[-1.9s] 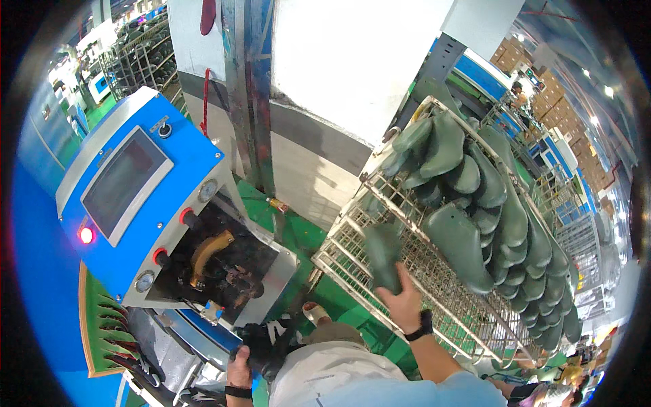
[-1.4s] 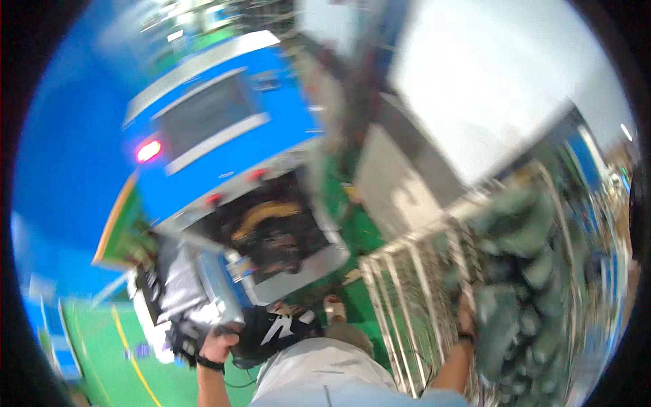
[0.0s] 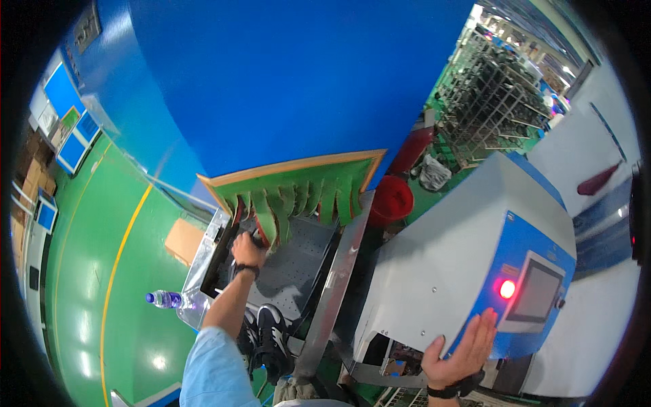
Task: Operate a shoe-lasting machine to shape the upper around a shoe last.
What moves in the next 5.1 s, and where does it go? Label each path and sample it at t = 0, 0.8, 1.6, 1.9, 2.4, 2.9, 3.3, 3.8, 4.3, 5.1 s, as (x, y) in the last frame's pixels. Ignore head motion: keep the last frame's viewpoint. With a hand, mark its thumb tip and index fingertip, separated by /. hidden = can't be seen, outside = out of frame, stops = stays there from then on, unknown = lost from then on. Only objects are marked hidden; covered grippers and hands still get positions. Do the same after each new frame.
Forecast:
black sneaker with white trim: (273, 341) (273, 341) (273, 341) (273, 341) (273, 341) (273, 341) (273, 341) (273, 341) (296, 342) outside
black sneaker with white trim: (254, 234) outside (425, 378) (427, 378) outside (350, 401) outside outside (267, 335) outside
green plastic shoe last: hidden hidden hidden hidden (429, 372) (414, 386) outside hidden hidden hidden
left hand: (261, 246)/(248, 236) outside (384, 375)/(382, 380) (379, 379)/(377, 383) (401, 395)/outside (356, 387)/(356, 388) outside/(368, 401) outside/(331, 406) (297, 373)/(286, 369) outside
right hand: (446, 340)/(481, 314) (413, 406)/(412, 397) (429, 361)/(454, 337) (426, 363)/(458, 345) outside (408, 403)/(426, 383) outside outside (458, 405)/(461, 399) (395, 380)/(396, 371)

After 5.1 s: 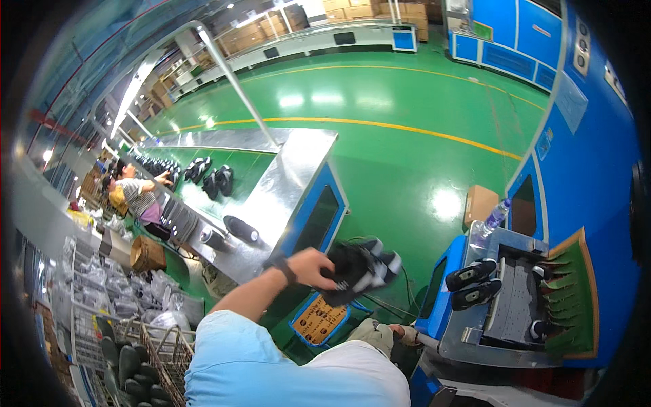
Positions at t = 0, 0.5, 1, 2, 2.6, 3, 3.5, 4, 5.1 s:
black sneaker with white trim: (543, 330) (541, 328) (539, 326) (481, 315) (453, 307) (465, 320) stops
green plastic shoe last: hidden hidden hidden (494, 313) (475, 296) (488, 308) stops
blue metal stool with cardboard seat: (319, 318) (319, 318) (319, 318) (319, 318) (319, 318) (319, 318) (296, 314) (350, 335) (388, 331)
left hand: (332, 286)/(329, 273) (335, 205)/(330, 200) (523, 337)/(532, 327) (469, 332)/(470, 313) (433, 323)/(430, 314) (357, 324)/(354, 321) (316, 330)/(316, 327) (362, 350)/(362, 349) (378, 330)/(372, 325)

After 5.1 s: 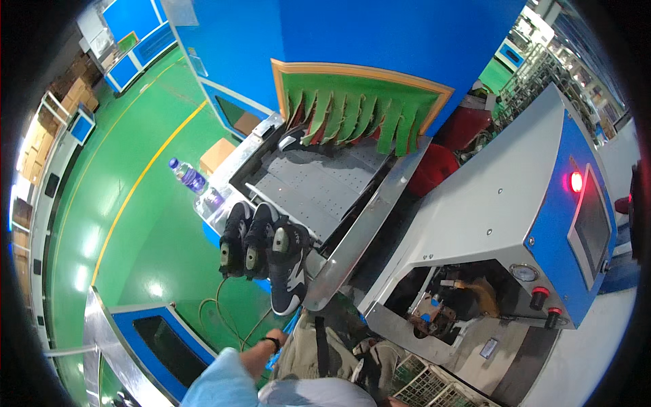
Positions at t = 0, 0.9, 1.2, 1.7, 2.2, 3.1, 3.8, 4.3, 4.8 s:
black sneaker with white trim: (288, 269) (301, 305) (370, 378) (379, 385) (466, 357) (472, 333) (356, 383) (349, 368) (356, 385)
green plastic shoe last: (281, 241) (281, 241) (281, 241) (281, 241) (281, 241) (281, 241) (281, 241) (444, 368) outside
left hand: (288, 334)/(281, 336) (294, 318)/(297, 302) (349, 396)/(362, 370) (367, 384)/(358, 379) (316, 331)/(312, 329) (232, 238)/(219, 232) (362, 368)/(366, 367) (335, 362)/(339, 353) (341, 382)/(352, 376)
right hand: (382, 402)/(383, 406) (358, 377)/(363, 368) (354, 399)/(405, 380) (385, 390)/(411, 369) (466, 357)/(500, 328) (473, 323)/(510, 311) (391, 393)/(426, 370) outside outside

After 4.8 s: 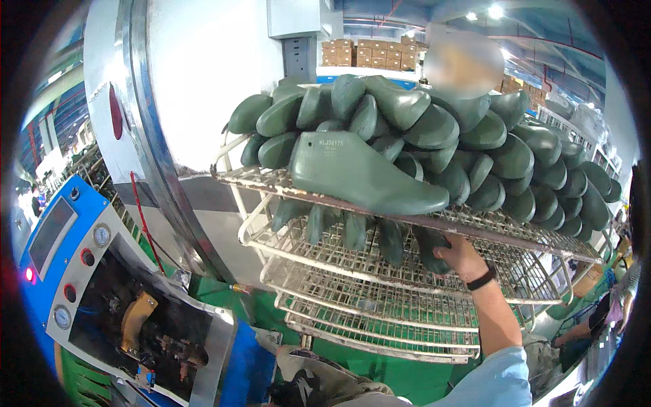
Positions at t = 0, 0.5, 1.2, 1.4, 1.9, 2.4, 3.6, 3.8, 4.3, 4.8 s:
black sneaker with white trim: (300, 392) outside outside stops
black sneaker with white trim: hidden hidden hidden hidden hidden (235, 398) (159, 326) (166, 327) (165, 327) (253, 400)
green plastic shoe last: hidden hidden hidden hidden hidden outside hidden hidden (133, 343) (133, 343)
right hand: (439, 252)/(440, 237) (399, 229)/(404, 214) (280, 368)/(280, 361) (258, 381)/(286, 367) (261, 395)/(248, 388) (246, 391)/(234, 389) (145, 334)/(124, 306) (148, 329)/(127, 300) (156, 334)/(126, 299) (230, 341)/(224, 324)

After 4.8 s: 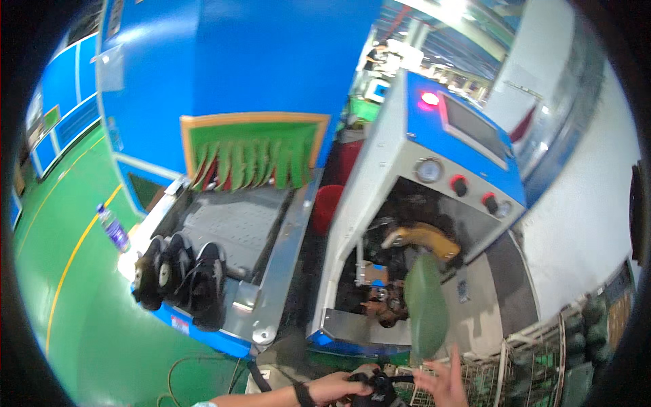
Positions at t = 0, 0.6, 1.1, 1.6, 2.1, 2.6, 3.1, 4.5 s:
black sneaker with white trim: (207, 286) (207, 286) (207, 286) (207, 286) (194, 307) hidden hidden hidden
black sneaker with white trim: (376, 390) (361, 404) outside (261, 319) (225, 316) hidden hidden hidden
green plastic shoe last: (426, 303) (466, 383) hidden hidden hidden hidden hidden hidden
left hand: (372, 387)/(370, 395) (328, 396)/(331, 391) (339, 406)/(336, 394) (216, 346)/(210, 333) (218, 347)/(202, 340) unknown
right hand: (442, 366)/(444, 350) outside/(478, 403) unknown

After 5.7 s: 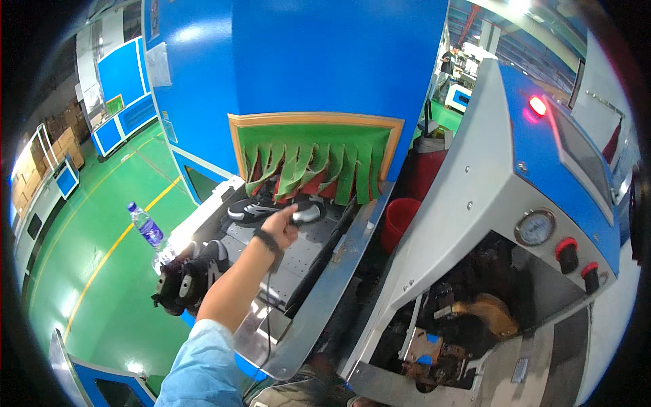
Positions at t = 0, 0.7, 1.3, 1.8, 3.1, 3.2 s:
black sneaker with white trim: (303, 212) outside outside (495, 390) outside outside
left hand: (295, 208)/(294, 217) outside outside outside (165, 54)/(183, 73) (221, 126)/(255, 163)
right hand: outside outside outside (502, 391)/(534, 338) outside/(512, 398) outside/(505, 405)

